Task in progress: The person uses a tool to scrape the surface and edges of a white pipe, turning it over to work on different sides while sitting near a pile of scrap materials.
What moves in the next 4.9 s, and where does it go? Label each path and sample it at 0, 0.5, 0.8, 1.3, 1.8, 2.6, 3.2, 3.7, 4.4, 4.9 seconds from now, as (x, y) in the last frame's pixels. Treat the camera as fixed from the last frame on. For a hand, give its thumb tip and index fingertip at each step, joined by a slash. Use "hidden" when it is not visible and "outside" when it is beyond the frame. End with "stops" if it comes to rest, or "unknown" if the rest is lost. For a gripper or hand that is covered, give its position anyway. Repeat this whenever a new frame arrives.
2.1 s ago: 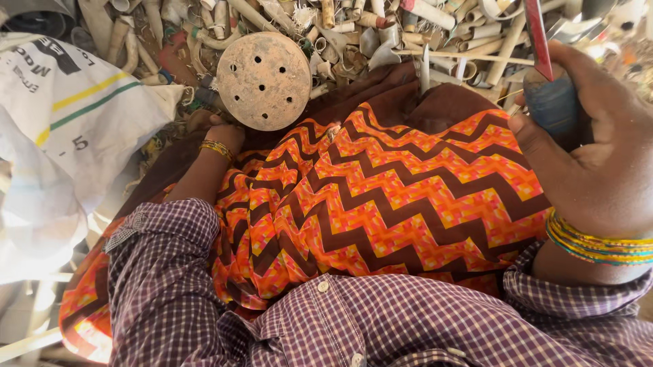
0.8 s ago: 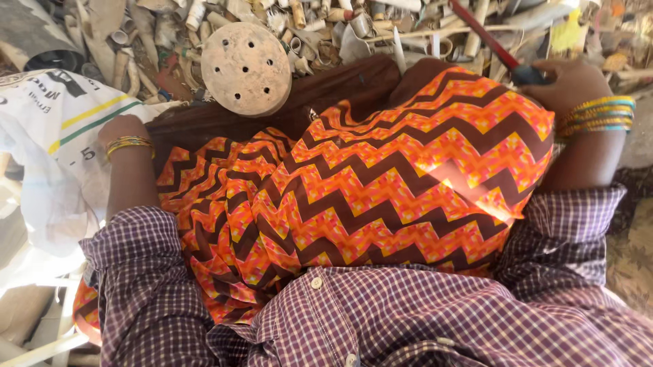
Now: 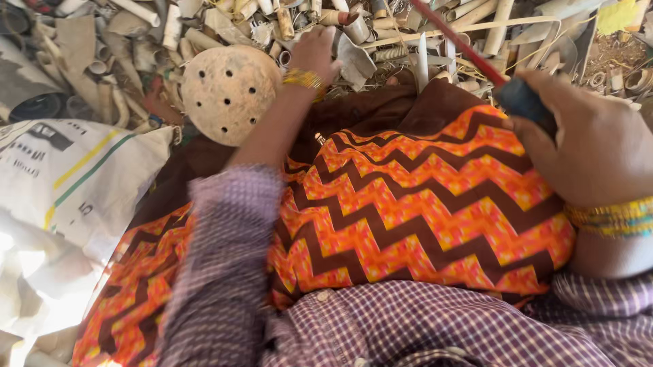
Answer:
long red-bladed knife with blue handle: (464, 49) (434, 43) (536, 43) (262, 118) (181, 125) (530, 73) (490, 4) outside (173, 137) (180, 156)
flat grey-white plastic shard: (354, 59) (354, 33) (322, 21) (107, 95) (63, 128) hidden hidden hidden outside outside
short yellow-stained pipe piece: (285, 20) (285, 20) (285, 20) (285, 20) (285, 20) (285, 20) (285, 20) outside (188, 136) (186, 135)
left hand: (339, 62)/(330, 31) (344, 43)/(344, 31) (298, 17)/(294, 9) (86, 109)/(68, 105) (74, 124)/(54, 116) outside (307, 51)/(305, 39) (307, 14)/(308, 12) (183, 150)/(197, 136) (199, 159)/(177, 134)
right hand: (505, 121)/(522, 73) (497, 128)/(512, 74) (540, 115)/(578, 52) (283, 164)/(287, 127) (257, 183)/(257, 151) (469, 143)/(488, 112) (467, 129)/(488, 74) (446, 109)/(474, 51) (249, 193)/(259, 152) (248, 189)/(248, 153)

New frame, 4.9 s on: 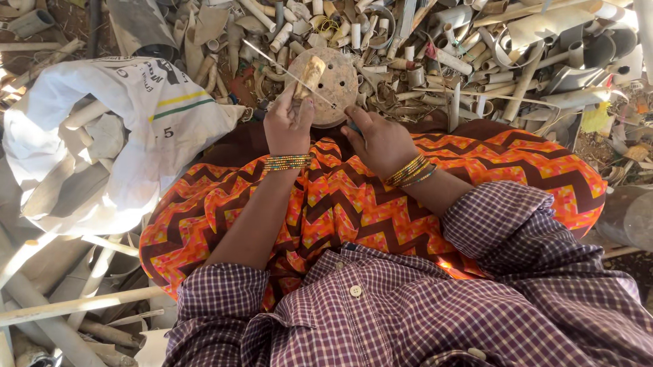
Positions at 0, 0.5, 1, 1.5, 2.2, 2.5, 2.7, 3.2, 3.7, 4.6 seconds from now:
long red-bladed knife with blue handle: (306, 87) (300, 85) (309, 65) (320, 70) (303, 66) (332, 67) (304, 65) (297, 75) (335, 69) (302, 64)
left hand: (309, 100)/(297, 79) (315, 111)/(301, 84) (316, 107)/(304, 81) (315, 106)/(304, 82) (310, 102)/(302, 83) (311, 103)/(301, 84) (308, 103)/(305, 85) (301, 99)/(306, 90) (293, 98)/(304, 91) (292, 98)/(300, 96)

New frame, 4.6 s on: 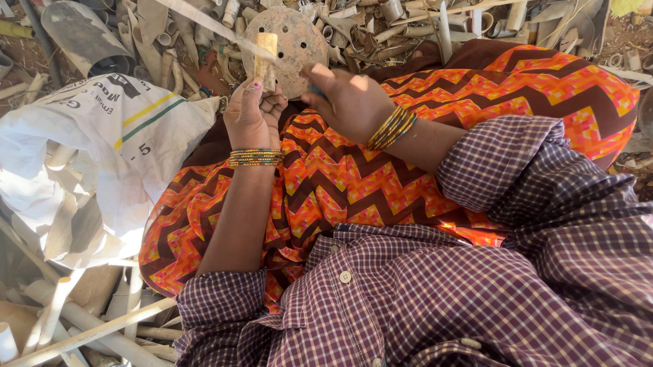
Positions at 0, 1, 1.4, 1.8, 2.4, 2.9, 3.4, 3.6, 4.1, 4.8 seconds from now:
long red-bladed knife with blue handle: (247, 46) (249, 46) (288, 55) (292, 29) (243, 50) (242, 55) (242, 48) (238, 61) (244, 44) (323, 13)
short yellow-stained pipe piece: (265, 59) (268, 51) (275, 55) (273, 54) (270, 51) (276, 54) (277, 55) (279, 54) (284, 57) (278, 69)
left hand: (254, 83)/(264, 78) (274, 82)/(251, 60) (275, 87)/(255, 64) (273, 83)/(252, 63) (275, 80)/(251, 66) (278, 86)/(259, 71) (280, 85)/(262, 71) (281, 86)/(263, 71) (284, 89)/(268, 74) (277, 84)/(262, 70)
right hand: (305, 104)/(306, 76) (309, 105)/(313, 76) (311, 88)/(323, 65) (313, 82)/(328, 62) (309, 103)/(314, 77) (309, 107)/(308, 76) (310, 97)/(316, 71) (312, 108)/(313, 77) (314, 96)/(323, 75) (334, 66)/(343, 38)

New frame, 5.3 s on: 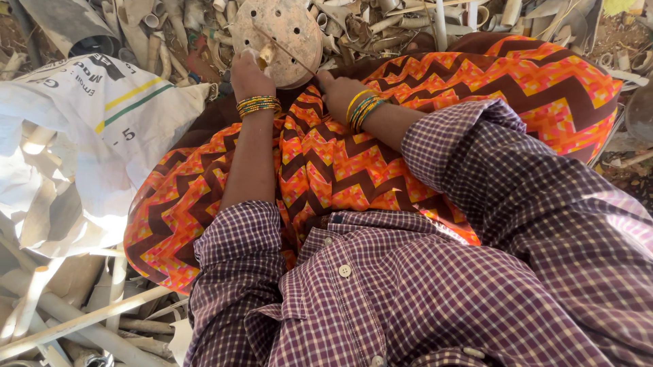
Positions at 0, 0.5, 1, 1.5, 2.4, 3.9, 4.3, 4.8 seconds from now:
long red-bladed knife with blue handle: (286, 51) (278, 57) (272, 69) (274, 70) (276, 71) (283, 55) (279, 59) (287, 56)
left hand: (267, 69)/(255, 57) (264, 67)/(250, 62) (257, 71)/(246, 70) (266, 71)/(249, 69) (265, 65)/(248, 64) (265, 71)/(247, 61) (269, 63)/(237, 49) (269, 70)/(226, 50)

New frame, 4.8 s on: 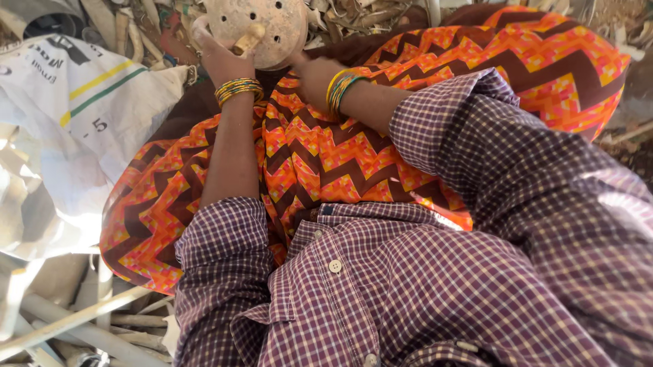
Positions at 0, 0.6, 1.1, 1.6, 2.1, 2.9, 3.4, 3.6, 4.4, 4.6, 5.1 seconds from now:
long red-bladed knife with blue handle: (271, 33) (281, 30) (262, 50) (272, 34) (266, 46) outside outside outside outside outside outside
short yellow-stained pipe piece: (248, 40) (251, 36) (246, 36) (253, 36) (252, 35) (152, 21) (52, 8) outside (31, 186) stops
left hand: (253, 49)/(204, 25) (253, 45)/(207, 25) (250, 44)/(212, 31) (254, 45)/(236, 37) (254, 44)/(236, 39) (250, 35)/(241, 35) (68, 11)/(49, 7) outside outside outside outside
right hand: (308, 89)/(305, 70) (314, 85)/(306, 59) (308, 82)/(298, 54) (312, 78)/(303, 47) (305, 80)/(296, 52) (299, 59)/(294, 35) (284, 66)/(281, 35) (293, 66)/(290, 35) (363, 37)/outside (357, 31)/outside (344, 21)/outside

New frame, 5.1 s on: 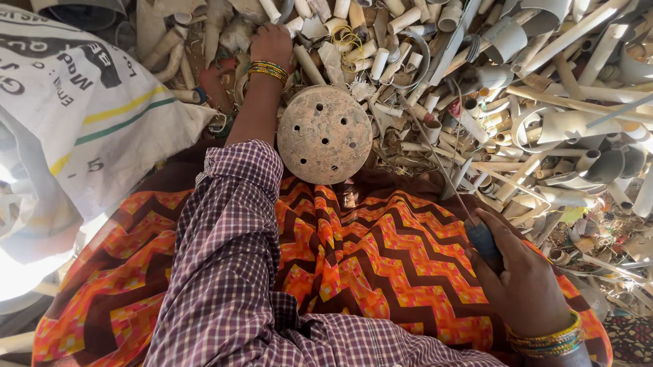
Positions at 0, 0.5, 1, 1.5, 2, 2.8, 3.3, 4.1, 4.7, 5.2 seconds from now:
long red-bladed knife with blue handle: (444, 173) (512, 158) (326, 210) (382, 157) (316, 186) (348, 167) (340, 168) (318, 180) (319, 167) (304, 160)
short white pipe with dark markings: (291, 28) (296, 68) (287, 197) (296, 173) (312, 170) (298, 173) (297, 182) (303, 180) (301, 176) (304, 167)
left hand: (285, 63)/(275, 32) (286, 55)/(277, 44) (266, 224)/(271, 207) (293, 190)/(286, 168) (304, 196)/(290, 169) (284, 188)/(292, 179) (284, 186)/(291, 177) (288, 191)/(292, 177) (280, 192)/(286, 181) (291, 188)/(301, 184)
right hand: (471, 253)/(481, 211) (490, 295)/(511, 254) (364, 282)/(384, 239) (390, 242)/(415, 208) (355, 252)/(372, 220) (358, 248)/(383, 215) (356, 230)/(380, 198) (352, 247)/(368, 219) (349, 248)/(367, 218) (354, 241)/(373, 213)

